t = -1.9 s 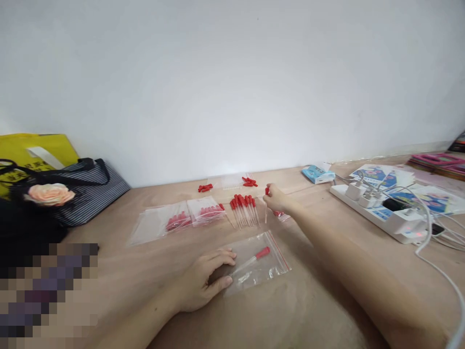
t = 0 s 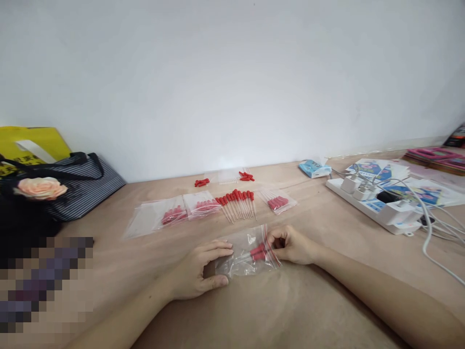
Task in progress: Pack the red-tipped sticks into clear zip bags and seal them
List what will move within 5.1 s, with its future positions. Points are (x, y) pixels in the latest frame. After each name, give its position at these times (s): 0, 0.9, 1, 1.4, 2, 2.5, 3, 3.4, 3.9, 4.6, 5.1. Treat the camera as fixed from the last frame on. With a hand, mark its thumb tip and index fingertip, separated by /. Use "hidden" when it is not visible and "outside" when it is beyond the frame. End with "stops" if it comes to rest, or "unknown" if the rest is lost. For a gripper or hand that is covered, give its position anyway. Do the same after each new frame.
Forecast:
red-tipped stick: (253, 202) (272, 209) (275, 210) (285, 214) (254, 241) (249, 246) stops
red-tipped stick: hidden hidden hidden (255, 200) (255, 200) (255, 200) (269, 206) (283, 211) (265, 227) (253, 242) (247, 243)

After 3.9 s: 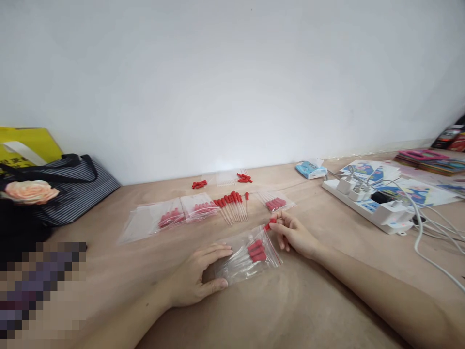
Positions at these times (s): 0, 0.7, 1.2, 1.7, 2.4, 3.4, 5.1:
clear zip bag: (248, 256) (248, 253) (247, 253) (246, 251) (248, 252) (249, 250) (275, 198)
red-tipped stick: (264, 230) (252, 245) (247, 246) (247, 246) (247, 246) (247, 246) hidden
red-tipped stick: (246, 203) (246, 203) (246, 203) (252, 209) (265, 221) (245, 242) hidden
left hand: (227, 283)/(235, 254) (227, 281)/(234, 253) (226, 283)/(234, 255) (226, 283)/(234, 257) (226, 282)/(234, 251) (226, 281)/(235, 255) (140, 222)/(129, 231)
right hand: (270, 222)/(273, 220) (256, 233)/(262, 235) (256, 204)/(257, 203) unknown

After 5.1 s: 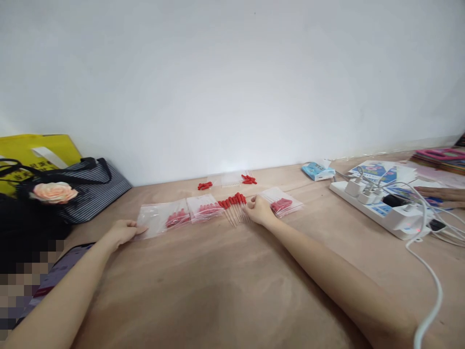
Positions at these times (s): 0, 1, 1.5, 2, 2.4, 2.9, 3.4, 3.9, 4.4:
clear zip bag: (154, 219) (238, 264) stops
red-tipped stick: hidden hidden hidden hidden hidden (277, 219) (272, 225) (278, 220) (256, 244)
bunch of red-tipped sticks: (234, 207) (238, 206) (235, 202) (249, 201) (249, 201) (252, 205) stops
left hand: (149, 221)/(139, 229) (224, 264)/(228, 250) (227, 273)/(233, 254) (227, 273)/(233, 253) (228, 272)/(234, 254) (228, 272)/(234, 253) (228, 289)/(237, 257) (229, 289)/(236, 256) (228, 287)/(234, 250)
right hand: (246, 209)/(250, 204) (248, 206)/(250, 201) (226, 213)/(222, 202) (241, 211)/(238, 197) (244, 203)/(241, 203) (278, 206)/(278, 202) (276, 216)/(278, 211) (282, 214)/(285, 211) (262, 242)/(264, 237)

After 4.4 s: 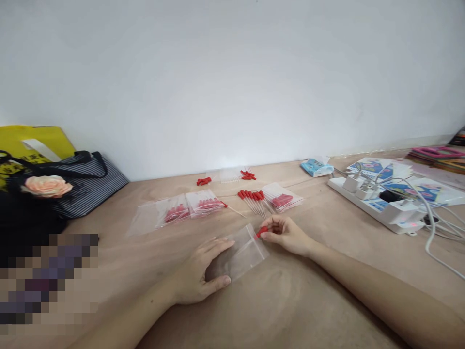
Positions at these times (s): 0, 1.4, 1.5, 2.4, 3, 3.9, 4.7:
clear zip bag: (238, 254) (244, 254) (244, 254) (246, 251) stops
red-tipped stick: (256, 238) (248, 249) stops
red-tipped stick: (229, 207) hidden hidden (268, 224) (244, 245) (242, 238) (242, 238)
red-tipped stick: hidden hidden hidden hidden (265, 200) (281, 207) (264, 227)

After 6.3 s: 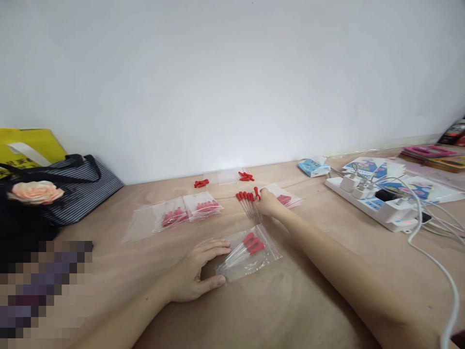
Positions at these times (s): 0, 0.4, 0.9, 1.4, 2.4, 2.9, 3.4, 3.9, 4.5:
red-tipped stick: (271, 207) (281, 214) (272, 226) (256, 242) (250, 246) stops
red-tipped stick: hidden (261, 204) (261, 204) (261, 204) (261, 204) (261, 204) (258, 202) (284, 210) (275, 226)

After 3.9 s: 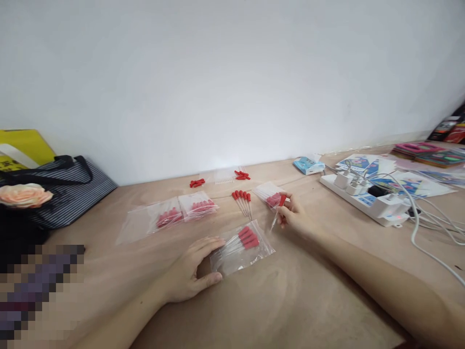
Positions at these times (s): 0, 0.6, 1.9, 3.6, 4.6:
clear zip bag: (243, 248) hidden (240, 249) (272, 196) (272, 196)
clear zip bag: (137, 225) (137, 225) (137, 225) (113, 212) (226, 251)
red-tipped stick: (279, 208) (270, 225) (244, 253) hidden hidden
right hand: (276, 208)/(278, 196) (272, 217)/(277, 215) (257, 239)/(264, 239) (280, 196)/(285, 190) (247, 206)/(245, 194)

